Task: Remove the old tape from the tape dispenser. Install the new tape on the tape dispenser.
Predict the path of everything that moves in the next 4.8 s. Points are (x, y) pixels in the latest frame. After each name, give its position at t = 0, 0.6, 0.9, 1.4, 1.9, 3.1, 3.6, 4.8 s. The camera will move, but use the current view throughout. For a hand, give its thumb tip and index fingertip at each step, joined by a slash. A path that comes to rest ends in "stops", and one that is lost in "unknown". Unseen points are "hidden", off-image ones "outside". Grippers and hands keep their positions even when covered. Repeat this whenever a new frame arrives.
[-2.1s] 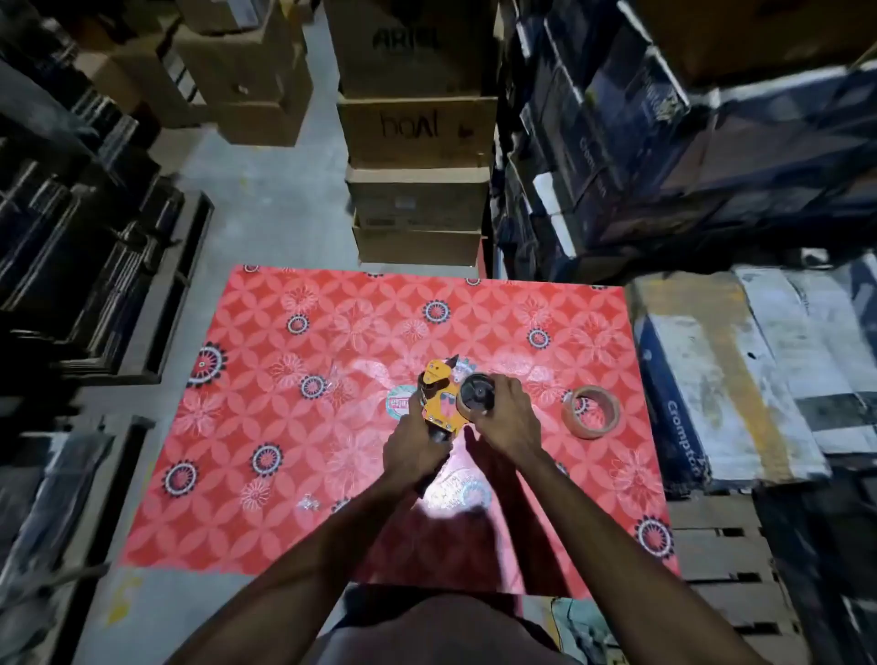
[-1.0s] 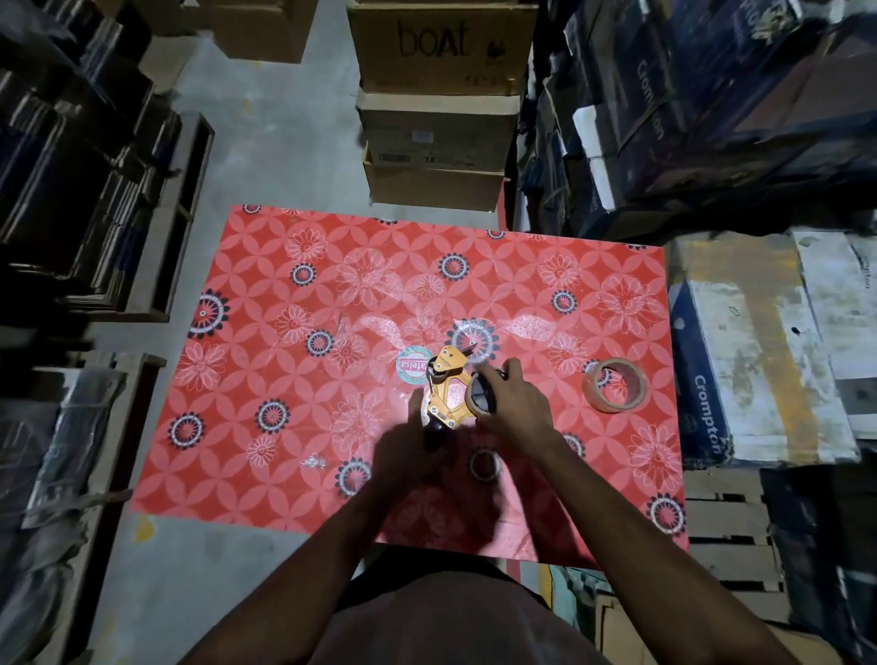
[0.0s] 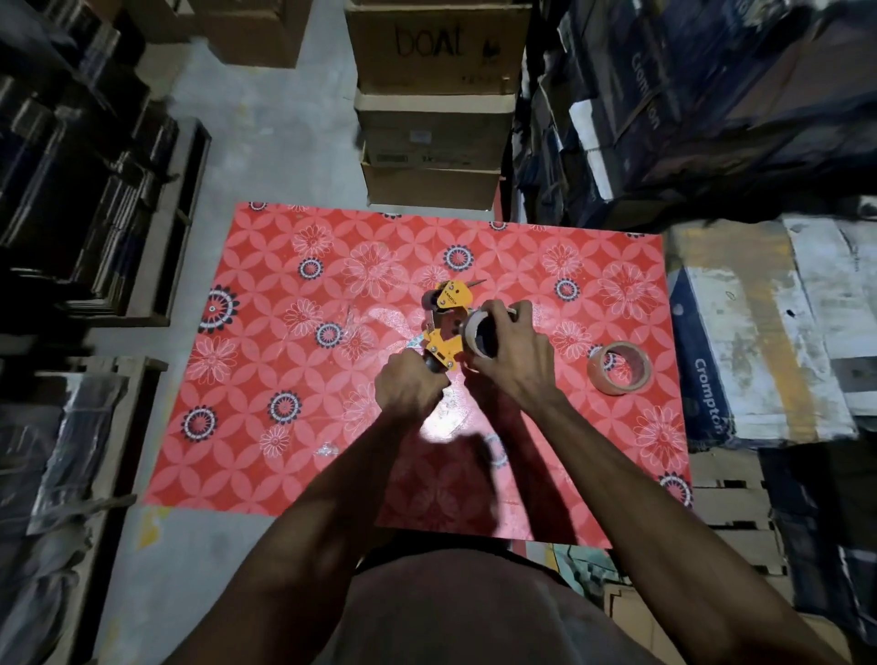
yellow and black tape dispenser: (445, 337) (453, 335) (458, 336) (476, 339) (481, 324) (478, 349) (474, 366) (454, 427)
nearly empty tape roll: (481, 333) (533, 338) (538, 363) (536, 379) hidden (537, 384) stops
full clear tape roll: (619, 367) (619, 367) (619, 367) (619, 367) (619, 367) (619, 366) (612, 367) (518, 364)
left hand: (444, 377)/(428, 385) (456, 379)/(450, 373) (480, 379)/(456, 377) (488, 381)/(477, 376) (481, 384)/(475, 369) (483, 398)/(467, 397) (485, 405)/(467, 406) (544, 418)/(533, 327)
right hand: (470, 356)/(489, 311) (506, 361)/(553, 326) (521, 385)/(556, 345) (518, 385)/(555, 345) (481, 337)/(487, 320) (620, 369)/(631, 359) (598, 399)/(637, 339) (508, 355)/(539, 330)

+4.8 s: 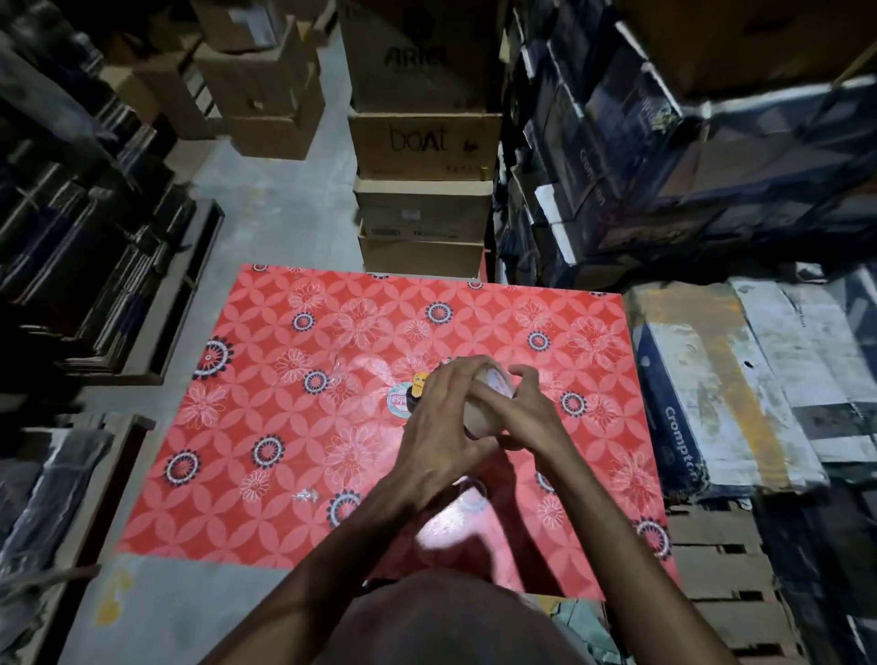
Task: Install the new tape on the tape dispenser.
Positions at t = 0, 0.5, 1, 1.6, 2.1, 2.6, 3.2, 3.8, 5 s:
full clear tape roll: (486, 402) (442, 389) (451, 407) (445, 400) (441, 401) (450, 414) (439, 409) (447, 415) (448, 426)
left hand: (503, 440)/(489, 357) (443, 377)/(437, 364) (433, 405)/(438, 397) (415, 400)/(429, 389) (430, 408)/(443, 400) (420, 418)/(430, 409) (426, 407)/(436, 409) (430, 414)/(448, 403) (442, 408)/(435, 427)
right hand: (466, 380)/(500, 365) (444, 412)/(453, 356) (435, 439)/(450, 407) (448, 438)/(453, 399) (416, 423)/(437, 391) (454, 415)/(465, 410) (441, 380)/(445, 400) (461, 378)/(453, 393) (454, 389)/(459, 402)

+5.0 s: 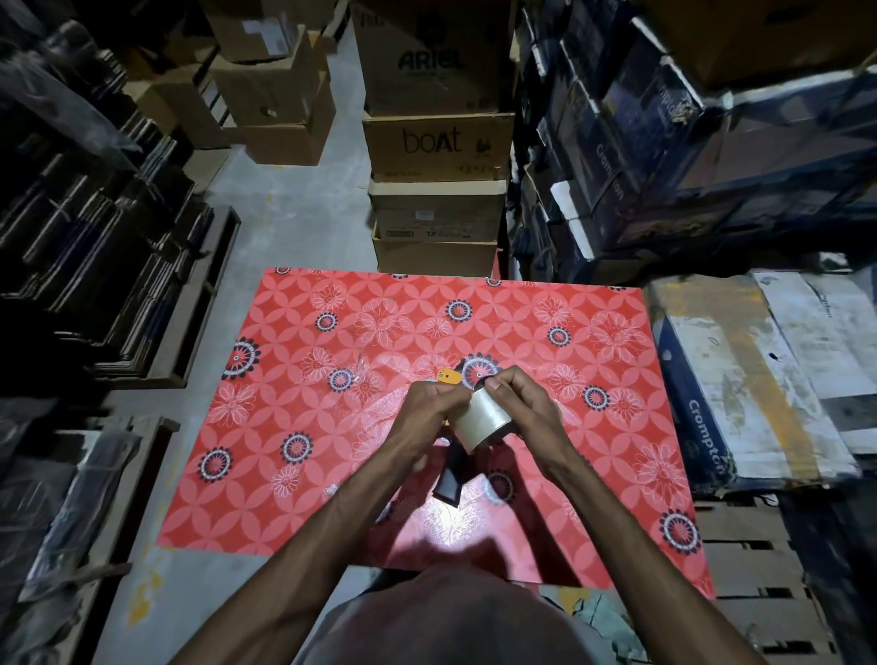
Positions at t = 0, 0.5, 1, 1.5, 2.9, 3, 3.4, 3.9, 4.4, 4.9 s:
full clear tape roll: (480, 418) (484, 416) (482, 425) (491, 427) (493, 416) (493, 414) (493, 403) (493, 403) (490, 403) (483, 408)
left hand: (475, 401)/(469, 419) (479, 403)/(468, 407) (480, 407)/(468, 410) (493, 418)/(497, 414) (491, 419)/(493, 411) (492, 417)/(492, 410) (493, 394)/(493, 398) (490, 398)/(492, 402) (480, 396)/(489, 399) (480, 391)/(474, 411)
right hand: (486, 382)/(489, 395) (491, 379)/(493, 395) (490, 385)/(487, 403) (501, 387)/(493, 404) (497, 372)/(491, 387) (497, 370)/(491, 385) (498, 359)/(489, 365) (503, 364)/(489, 369) (498, 366)/(485, 369) (489, 365)/(475, 372)

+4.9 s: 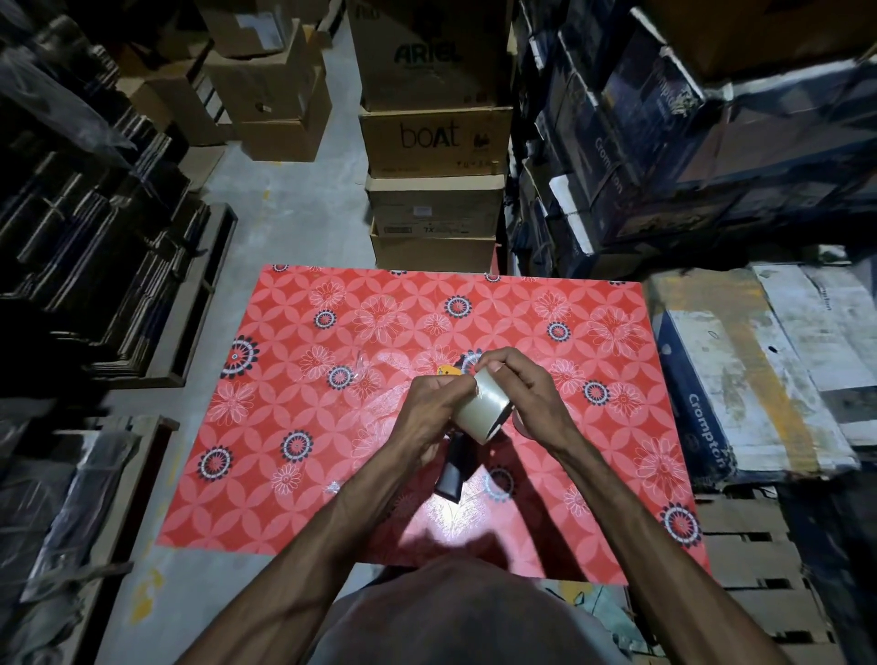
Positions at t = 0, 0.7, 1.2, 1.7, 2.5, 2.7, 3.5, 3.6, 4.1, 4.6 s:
full clear tape roll: (484, 404) (492, 383) (493, 385) (497, 405) (499, 393) (494, 385) (492, 386) (491, 389) (495, 402) (501, 408)
left hand: (480, 388)/(475, 408) (475, 374)/(485, 370) (475, 386)/(447, 375) (496, 419)/(492, 404) (480, 406)/(482, 369) (502, 401)/(474, 361) (476, 396)/(475, 387) (475, 395)/(478, 394) (471, 398)/(469, 404) (470, 401)/(474, 405)
right hand: (489, 362)/(475, 368) (518, 341)/(510, 332) (504, 374)/(494, 384) (496, 377)/(508, 398) (499, 360)/(505, 374) (503, 358)/(503, 371) (504, 367)/(506, 387) (503, 369)/(505, 389) (503, 381)/(504, 399) (515, 386)/(516, 407)

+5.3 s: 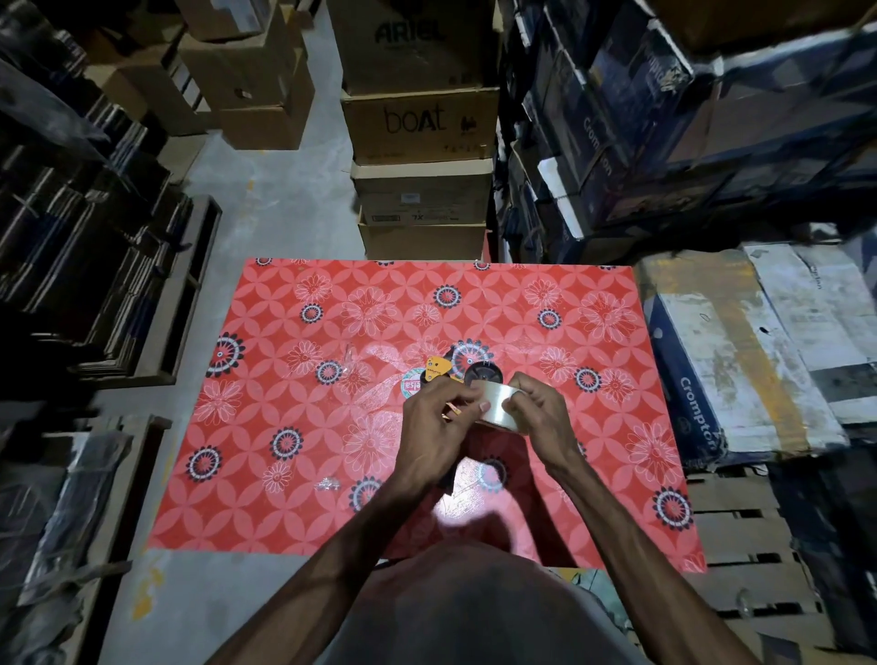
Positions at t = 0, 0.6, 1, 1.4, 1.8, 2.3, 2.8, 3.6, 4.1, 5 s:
full clear tape roll: (496, 406) (501, 408) (502, 412) (500, 417) (497, 426) (498, 424) (495, 426) (497, 424) (499, 433) (497, 425)
left hand: (482, 402)/(480, 395) (494, 413)/(488, 393) (501, 423)/(492, 401) (483, 412)/(487, 411) (471, 415)/(474, 423) (490, 424)/(488, 404) (473, 410)/(474, 412) (474, 415)/(472, 424) (461, 404)/(467, 411) (460, 396)/(460, 394)
right hand: (507, 398)/(510, 412) (513, 404)/(510, 412) (513, 408)/(509, 413) (514, 420)/(508, 422) (503, 416)/(496, 424) (508, 417)/(504, 423) (505, 418)/(500, 422) (507, 415)/(514, 430) (517, 431)/(512, 447) (491, 441)/(518, 454)

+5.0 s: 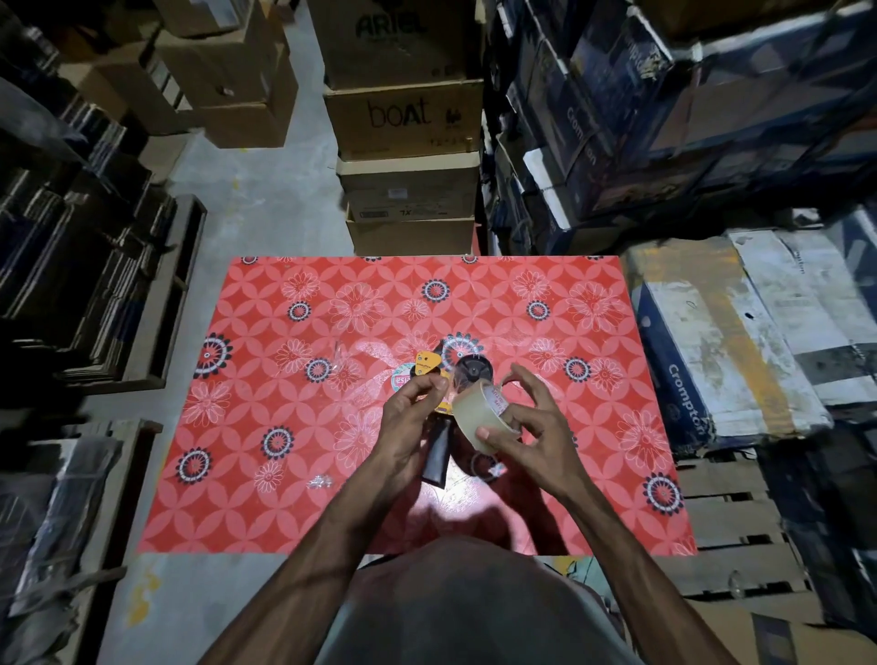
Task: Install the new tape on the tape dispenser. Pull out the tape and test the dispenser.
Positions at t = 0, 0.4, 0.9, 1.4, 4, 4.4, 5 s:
full clear tape roll: (485, 417) (470, 422) (470, 377) (474, 374) (464, 377) stops
left hand: (448, 389)/(448, 387) (431, 401)/(439, 402) (439, 400)/(442, 397) (443, 387)/(445, 387) (439, 402)/(435, 403) (434, 406)/(433, 411) (424, 415)/(426, 421)
right hand: (480, 433)/(507, 444) (466, 449)/(487, 413) (471, 405)/(460, 342) (477, 401)/(463, 343) (466, 407)/(447, 357) (477, 404)/(449, 355) (433, 451)/(457, 438)

